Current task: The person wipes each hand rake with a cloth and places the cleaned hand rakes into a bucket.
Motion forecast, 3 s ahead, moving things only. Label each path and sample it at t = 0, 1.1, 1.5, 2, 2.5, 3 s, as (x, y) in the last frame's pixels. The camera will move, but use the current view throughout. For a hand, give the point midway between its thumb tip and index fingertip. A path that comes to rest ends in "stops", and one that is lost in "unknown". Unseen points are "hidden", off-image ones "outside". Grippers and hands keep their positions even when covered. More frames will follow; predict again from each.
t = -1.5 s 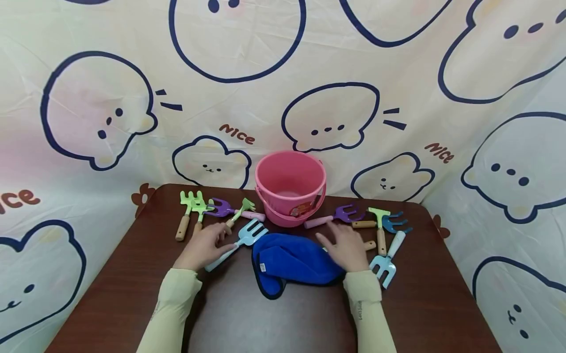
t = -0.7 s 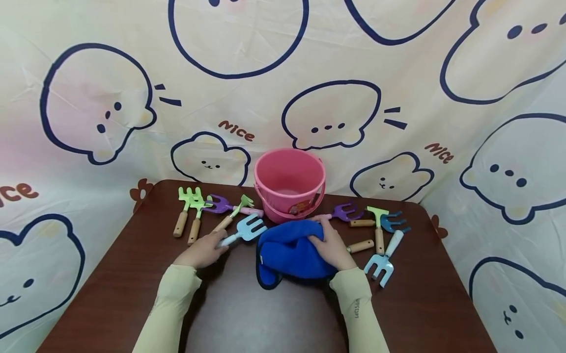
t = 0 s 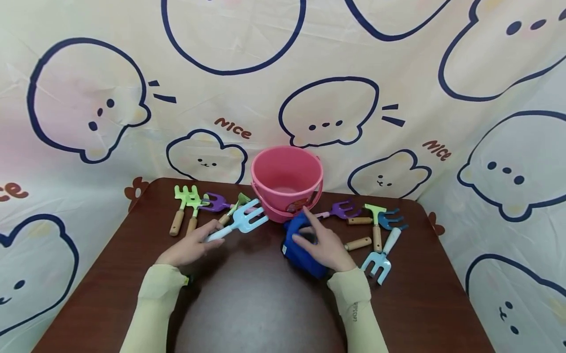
light blue hand rake: (235, 225) (240, 228) (244, 226) (273, 210) (284, 215) (285, 216)
blue and grey cloth: (302, 249) (293, 253) (294, 249) (292, 246) (281, 247) (289, 245)
left hand: (218, 238) (221, 241) (227, 238) (261, 223) (270, 230) (271, 231)
right hand: (294, 221) (299, 214) (306, 218) (299, 210) (294, 212) (303, 209)

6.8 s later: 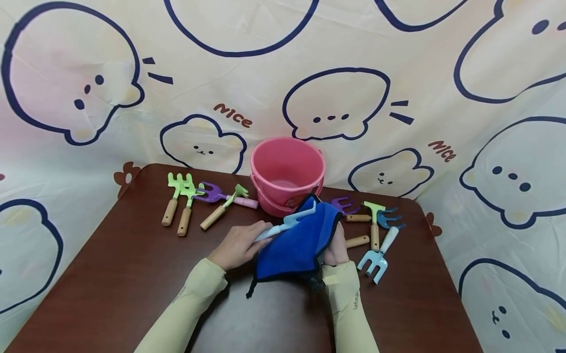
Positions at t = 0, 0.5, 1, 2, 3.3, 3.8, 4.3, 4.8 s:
light blue hand rake: (285, 226) (270, 213) (278, 211) (280, 215) (287, 210) (297, 213) (275, 228) (273, 229)
blue and grey cloth: hidden hidden (287, 241) (293, 238) hidden (288, 252) (283, 262) (282, 263)
left hand: (267, 236) (258, 221) (262, 220) (260, 221) (269, 225) (260, 216) (253, 217) (246, 215)

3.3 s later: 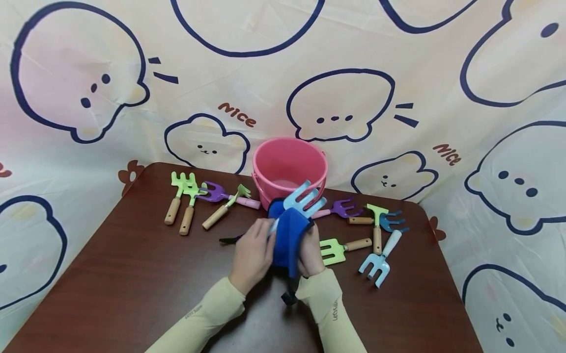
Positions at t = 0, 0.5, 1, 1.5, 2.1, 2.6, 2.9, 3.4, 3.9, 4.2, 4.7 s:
light blue hand rake: (288, 211) (298, 214) (276, 229) (274, 230) (276, 231) (271, 229) (269, 227) (265, 216) (252, 207) (247, 189) (268, 152)
blue and grey cloth: hidden (290, 253) (284, 263) (283, 264) (284, 264) (284, 264) (284, 264) (293, 262) (322, 256) stops
left hand: (270, 226) (261, 216) (254, 217) (247, 215) (241, 212) (235, 208) (232, 205) (224, 201) (205, 193) (194, 185) (224, 153)

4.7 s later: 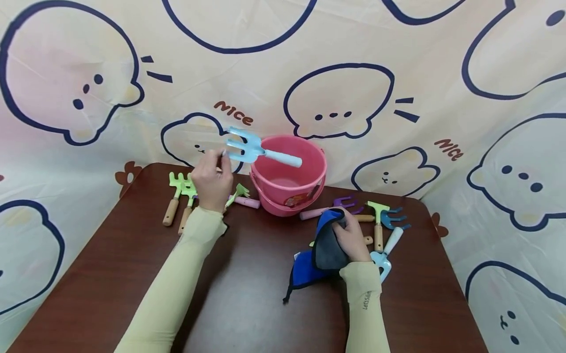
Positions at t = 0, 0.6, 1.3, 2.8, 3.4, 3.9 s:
light blue hand rake: (263, 152) (274, 174) stops
blue and grey cloth: (322, 252) (323, 252) (322, 250) (332, 236) (298, 246) (286, 255)
green hand rake with wooden handle: (230, 201) (230, 201) (230, 201) (209, 184) (260, 208) (286, 214)
left hand: (219, 153) (249, 161) (233, 165) (211, 191) (261, 217) (276, 228)
right hand: (322, 213) (324, 213) (325, 210) (345, 201) (298, 209) (290, 211)

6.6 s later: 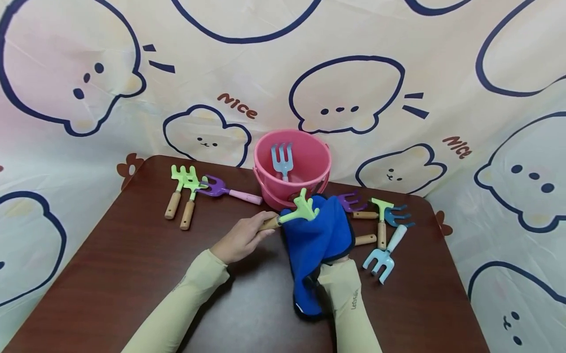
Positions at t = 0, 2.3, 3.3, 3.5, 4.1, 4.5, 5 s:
blue and grey cloth: hidden (298, 247) (293, 241) (292, 241) (287, 242) (287, 248) (288, 259)
green hand rake with wooden handle: (281, 220) (281, 212) (282, 211) (301, 200) (298, 196) (308, 198) (285, 210)
left hand: (271, 225) (268, 218) (275, 220) (279, 227) (276, 231) (281, 237) (270, 216)

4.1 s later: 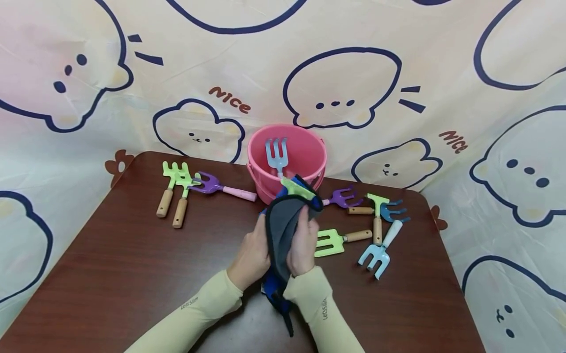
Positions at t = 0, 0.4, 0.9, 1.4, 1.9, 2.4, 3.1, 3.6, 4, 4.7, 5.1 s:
blue and grey cloth: (282, 240) (282, 246) (284, 258) (284, 256) (279, 257) (298, 258) stops
green hand rake with wooden handle: (293, 193) (303, 195) (279, 207) (278, 207) (265, 206) (225, 178) (259, 163) (279, 180) stops
left hand: (271, 229) (276, 235) (264, 215) (260, 214) (243, 203) (185, 171) (227, 162) (261, 176) (249, 182) (190, 202) (177, 201)
right hand: (292, 201) (295, 199) (274, 220) (269, 222) (260, 224) (283, 215) (291, 214) stops

